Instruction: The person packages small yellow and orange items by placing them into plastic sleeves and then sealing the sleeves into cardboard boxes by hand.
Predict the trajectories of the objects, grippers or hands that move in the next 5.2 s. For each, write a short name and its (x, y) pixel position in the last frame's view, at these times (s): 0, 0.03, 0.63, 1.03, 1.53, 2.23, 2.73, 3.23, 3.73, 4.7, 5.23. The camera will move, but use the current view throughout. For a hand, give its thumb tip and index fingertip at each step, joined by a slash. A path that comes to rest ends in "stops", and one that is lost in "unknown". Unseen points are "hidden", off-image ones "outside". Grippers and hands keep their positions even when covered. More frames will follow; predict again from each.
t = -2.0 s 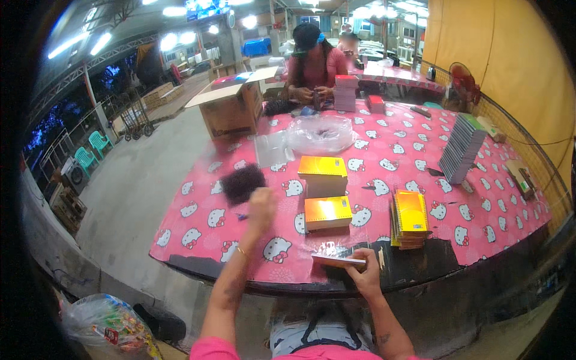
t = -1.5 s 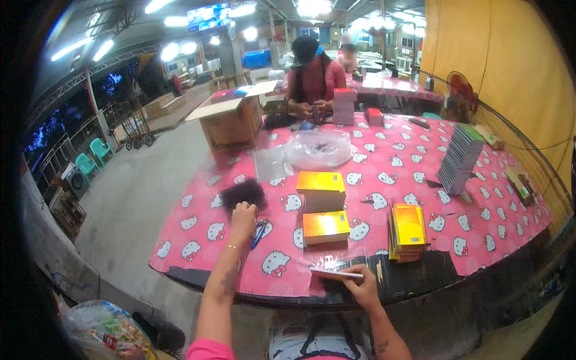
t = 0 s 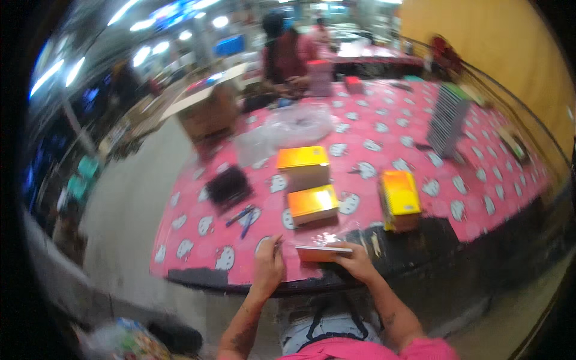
yellow-orange notebook: (322, 254) (320, 254) (311, 243) (311, 244) (305, 251) (322, 250) (324, 252) (322, 251) (322, 254) (323, 256) (323, 260)
black spiral binding coil: (276, 245) (279, 245) hidden hidden hidden (286, 249) (287, 255) (285, 251) (285, 250) (295, 250) (298, 250)
left hand: (279, 250)/(280, 241) (279, 252)/(280, 242) (278, 249)/(278, 245) (278, 249)/(279, 243) (279, 256)/(278, 249) (290, 252)/(288, 242) (294, 255)/(290, 248) (290, 252)/(290, 248) (291, 251)/(289, 243) (303, 255)/(299, 248) (305, 253)/(302, 242)
right hand: (331, 259)/(326, 248) (329, 258)/(324, 248) (317, 247)/(316, 235) (316, 249)/(315, 237) (316, 254)/(313, 242) (331, 255)/(326, 245) (332, 256)/(328, 247) (332, 255)/(328, 247) (332, 258)/(327, 250) (331, 259)/(325, 251) (329, 263)/(326, 254)

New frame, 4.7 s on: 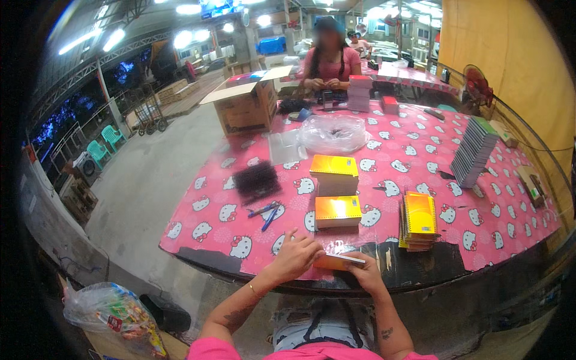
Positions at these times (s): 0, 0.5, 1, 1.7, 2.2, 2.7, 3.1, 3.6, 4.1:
black spiral binding coil: (314, 251) (317, 251) (318, 257) hidden hidden (319, 251) (323, 251) (329, 250) (345, 259)
left hand: (321, 257)/(318, 249) (323, 255)/(323, 244) (324, 262)/(324, 256) (334, 279)/(324, 245) (340, 282)/(327, 247) (342, 293)/(338, 259) (348, 288)/(342, 251) (349, 282)/(348, 254) (344, 262)/(345, 253)

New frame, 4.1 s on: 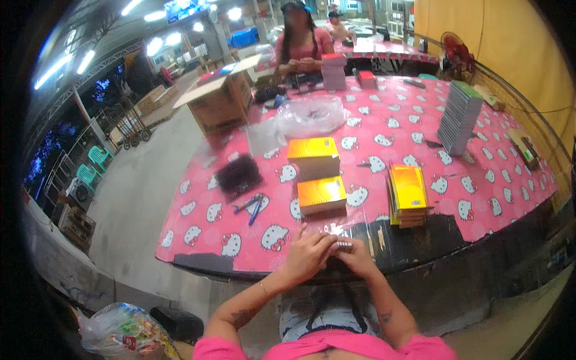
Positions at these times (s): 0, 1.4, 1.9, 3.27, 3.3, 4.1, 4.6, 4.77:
yellow-orange notebook: (329, 247) (338, 251) (403, 191) (409, 185) stops
yellow-orange notebook: (321, 191) (321, 191) (320, 191) (332, 248) (332, 248) (332, 247) (331, 248) (336, 245)
black spiral binding coil: (335, 244) (339, 240) (387, 192) (395, 187) stops
black spiral binding coil: hidden hidden hidden (245, 187) (242, 186) (266, 211) (286, 231) (294, 238)
left hand: (334, 248)/(334, 238) (335, 252)/(335, 241) (321, 207)/(322, 195) (261, 189)/(254, 178) (256, 188)/(250, 179) (315, 253)/(313, 233) (320, 256)/(319, 236) (304, 244)/(300, 228)
right hand: (331, 250)/(328, 244) (347, 240)/(353, 238) (410, 198)/(420, 177) (341, 248)/(346, 243) (340, 249)/(345, 242) (338, 250)/(337, 242) (338, 252)/(333, 241) (342, 251)/(338, 238)

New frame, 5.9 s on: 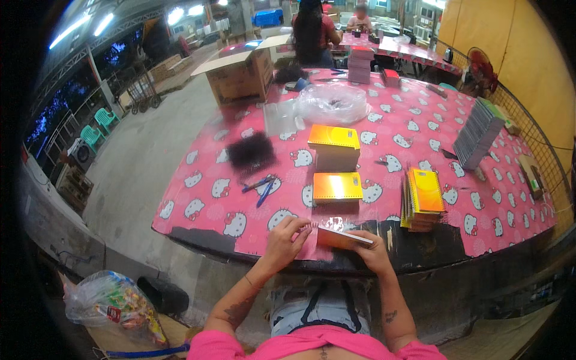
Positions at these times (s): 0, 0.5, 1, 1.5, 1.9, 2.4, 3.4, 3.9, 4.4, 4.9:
black spiral binding coil: (306, 226) (313, 227) (322, 221) (325, 219) hidden hidden hidden (327, 232) (334, 234) (351, 237)
left hand: (308, 230)/(309, 220) (318, 234)/(319, 225) (332, 244)/(327, 218) (337, 251)/(327, 216) (337, 247)/(328, 211) (346, 259)/(340, 223) unknown
right hand: (350, 246)/(347, 235) (349, 245)/(345, 235) (351, 245)/(351, 233) (351, 243)/(352, 230) (345, 245)/(344, 231) (342, 246)/(340, 234) (342, 245)/(338, 234) (342, 247)/(339, 235) (363, 247)/(359, 238) (359, 240)/(366, 236)

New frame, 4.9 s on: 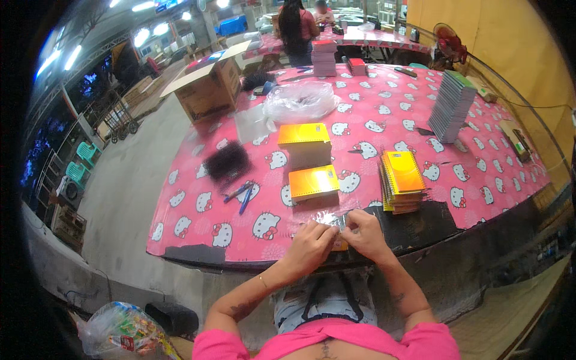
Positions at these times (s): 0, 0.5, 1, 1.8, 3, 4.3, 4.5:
yellow-orange notebook: (330, 240) (349, 224) (405, 170) stops
yellow-orange notebook: (313, 181) (313, 181) (313, 181) (313, 181) (339, 229) (331, 232) (329, 233)
black spiral binding coil: (335, 229) (352, 214) (391, 170) stops
left hand: (332, 238)/(335, 229) (345, 227)/(350, 212) outside/(403, 350) (414, 343)/(425, 335) (330, 229)/(340, 216) (295, 226)/(294, 212) (290, 224)/(288, 211)
right hand: (343, 230)/(350, 226) (369, 228)/(373, 204) (391, 200)/(400, 183) (345, 241)/(344, 233) (344, 233)/(353, 212) (337, 236)/(333, 227) (336, 237)/(332, 228)

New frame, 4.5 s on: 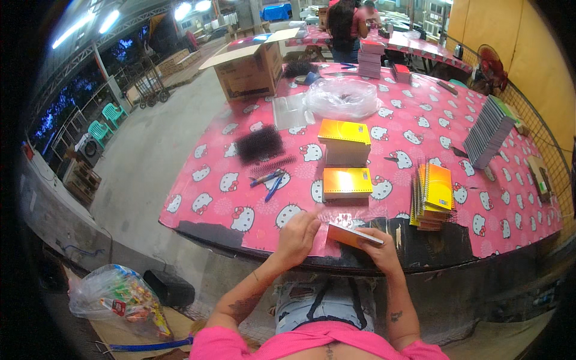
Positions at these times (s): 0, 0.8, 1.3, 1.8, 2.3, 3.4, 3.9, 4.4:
yellow-orange notebook: (353, 237) (353, 239) (353, 241) (356, 241) (359, 239) (350, 242) (341, 238) (341, 241)
black spiral binding coil: (315, 217) (322, 226) (327, 228) (333, 224) (337, 218) hidden (331, 227) (332, 232)
left hand: (317, 222)/(318, 208) (328, 232)/(330, 221) (334, 233)/(335, 220) (345, 235)/(336, 200) (350, 261)/(344, 225) (345, 251)/(345, 227) (352, 269)/(348, 235) (355, 262)/(352, 230)
right hand: (359, 242)/(357, 233) (360, 245)/(357, 234) (360, 245)/(357, 235) (362, 243)/(361, 233) (359, 243)/(359, 232) (350, 245)/(347, 236) (346, 246)/(345, 231) (347, 250)/(342, 234)

